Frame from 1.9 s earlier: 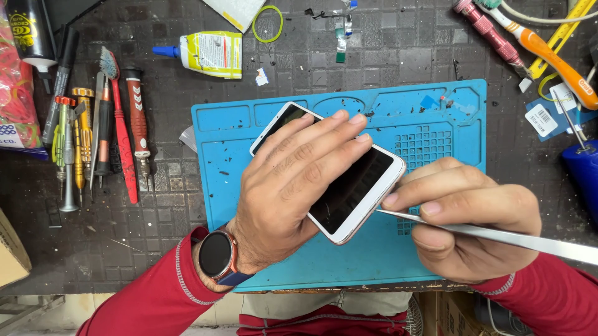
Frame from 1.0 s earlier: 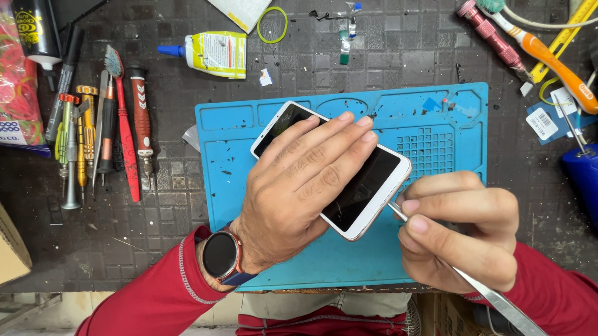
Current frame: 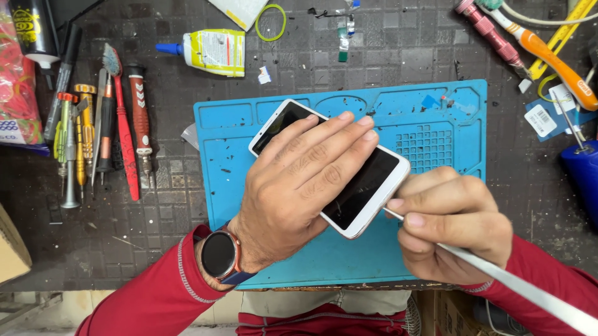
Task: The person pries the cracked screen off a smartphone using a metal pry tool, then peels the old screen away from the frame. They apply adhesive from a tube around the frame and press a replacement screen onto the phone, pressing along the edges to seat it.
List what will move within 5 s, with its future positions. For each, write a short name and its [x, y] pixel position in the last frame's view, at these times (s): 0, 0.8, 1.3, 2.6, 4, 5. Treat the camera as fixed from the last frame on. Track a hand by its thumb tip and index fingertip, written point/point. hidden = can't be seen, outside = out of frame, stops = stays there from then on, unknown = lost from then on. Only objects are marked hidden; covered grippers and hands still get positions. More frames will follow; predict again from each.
white smartphone: [330, 169] [310, 166] [314, 176] [311, 173] [325, 168] [326, 171]
metal tweezers: [495, 272] [475, 263] [480, 248] [466, 241] [508, 217] [414, 103]
left hand: [353, 185]/[369, 134] [336, 184]/[347, 131] [338, 196]/[347, 142] [337, 193]/[345, 139] [336, 190]/[347, 121] [330, 223]/[350, 201]
right hand: [395, 217]/[415, 212] [383, 218]/[400, 206] [416, 253]/[436, 208] [400, 236]/[420, 203] [476, 226]/[446, 206] [402, 117]/[434, 100]

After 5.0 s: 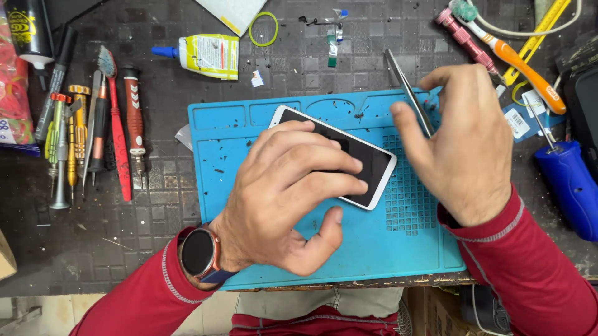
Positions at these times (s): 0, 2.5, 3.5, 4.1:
white smartphone: [329, 157] [415, 85] [385, 178] [408, 167]
metal tweezers: [410, 96] [391, 93] stops
white padded sleeve with yellow print: [232, 11] [260, 42] [302, 158] [325, 170]
left hand: [332, 209]/[353, 184] [252, 97]/[249, 6] [306, 203]/[338, 97] [338, 218]/[350, 104]
right hand: [399, 109]/[430, 93] [450, 121]/[444, 113] [414, 170]/[412, 102] [420, 185]/[406, 111]

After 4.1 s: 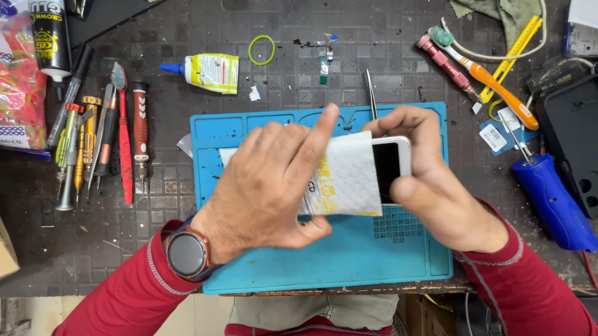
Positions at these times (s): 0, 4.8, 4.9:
right hand: [392, 184]/[385, 121] [440, 139]/[450, 88] [413, 164]/[428, 96]

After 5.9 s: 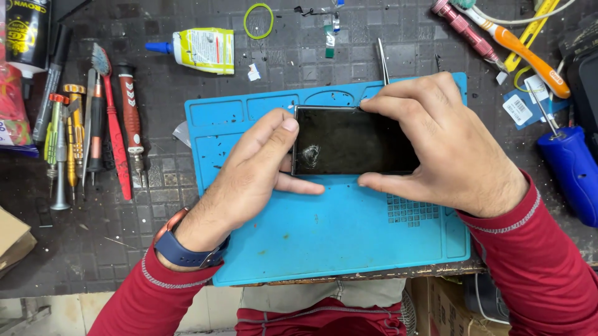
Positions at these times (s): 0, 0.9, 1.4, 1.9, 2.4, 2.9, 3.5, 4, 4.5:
dark phone with reflective face: [360, 142] [364, 147] [350, 152] [363, 150] [351, 133] [348, 136] [353, 142] stops
black screen panel with silver back: [362, 140] [366, 146] [380, 143] [429, 78] [487, 49] [457, 57] [355, 141] [354, 142] [351, 144]
left hand: [290, 120]/[299, 143] [296, 129]/[303, 148] [297, 135]/[303, 154] [310, 153]/[305, 155] [264, 113]/[283, 115] [267, 109]/[286, 115] [284, 123]/[303, 134] [291, 124]/[303, 139] [300, 133]/[301, 143]
right hand: [366, 180]/[370, 102] [367, 187]/[375, 111] [379, 180]/[396, 101] [419, 119]/[468, 58] [468, 89]/[517, 51] [441, 110]/[502, 50] [358, 177]/[363, 114] [358, 181]/[355, 118] [353, 187]/[351, 121]

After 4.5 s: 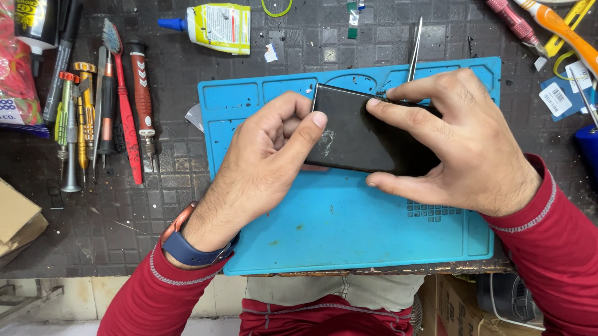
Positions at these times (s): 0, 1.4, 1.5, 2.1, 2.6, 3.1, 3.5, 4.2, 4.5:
metal tweezers: [414, 60] [414, 60] [414, 60] [414, 60] [449, 49] [470, 42] [506, 27] stops
dark phone with reflective face: [374, 133] [358, 130] [357, 131] [356, 132] [387, 154] [357, 178] [352, 185] [345, 164] [344, 165]
black screen panel with silver back: [376, 131] [362, 128] [361, 129] [359, 131] [366, 93] [372, 137] [362, 150] [454, 6] [408, 13]
left hand: [321, 118]/[321, 129] [344, 145]/[341, 119] [343, 145]/[340, 119] [344, 147]/[341, 121] [292, 104]/[317, 105] [330, 131]/[327, 119] [339, 137]/[326, 126] [333, 144]/[311, 128] [333, 159]/[313, 128]
right hand: [375, 178]/[378, 105] [408, 134]/[396, 124] [410, 137]/[386, 132] [419, 134]/[397, 121] [417, 129]/[415, 76] [486, 73]/[494, 60] [417, 129]/[420, 100] [531, 28]/[519, 16] [472, 58]/[500, 49]

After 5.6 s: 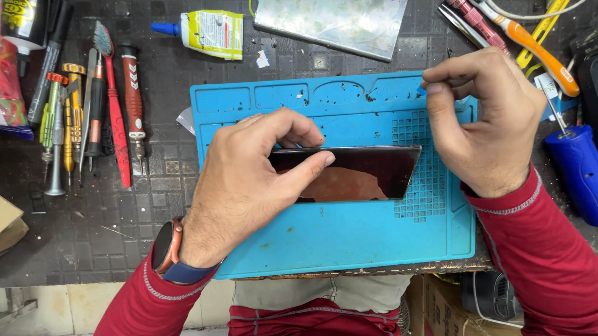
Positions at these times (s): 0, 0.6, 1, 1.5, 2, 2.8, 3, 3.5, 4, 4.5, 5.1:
black and yellow glue tube: [23, 16] [23, 16] [23, 16] [23, 16] [17, 29] [297, 47] [436, 138] [446, 117] [469, 107] [512, 76] [532, 49]
small black glue cap: [22, 65] [22, 65] [22, 65] [22, 65] [94, 68] [241, 74] [274, 91] [346, 131] [302, 96] [269, 91] [269, 91]
left hand: [326, 156]/[311, 139] [333, 170]/[319, 149] [331, 171]/[313, 145] [310, 130]/[293, 118] [37, 51]/outside [249, 96]/[221, 57] [371, 173]/[366, 118] [335, 141]/[337, 121] [280, 106]/[288, 91] [273, 104]/[266, 64] [327, 197]/[333, 136]
right hand: [441, 78]/[443, 80] [442, 82]/[442, 84] [435, 81]/[438, 84] [433, 80]/[439, 84] [439, 90]/[444, 92] [461, 150]/[451, 74] [504, 144]/[436, 99] [528, 97]/[466, 106] [545, 106]/[486, 101] [553, 86]/[504, 77] [558, 81]/[511, 62]

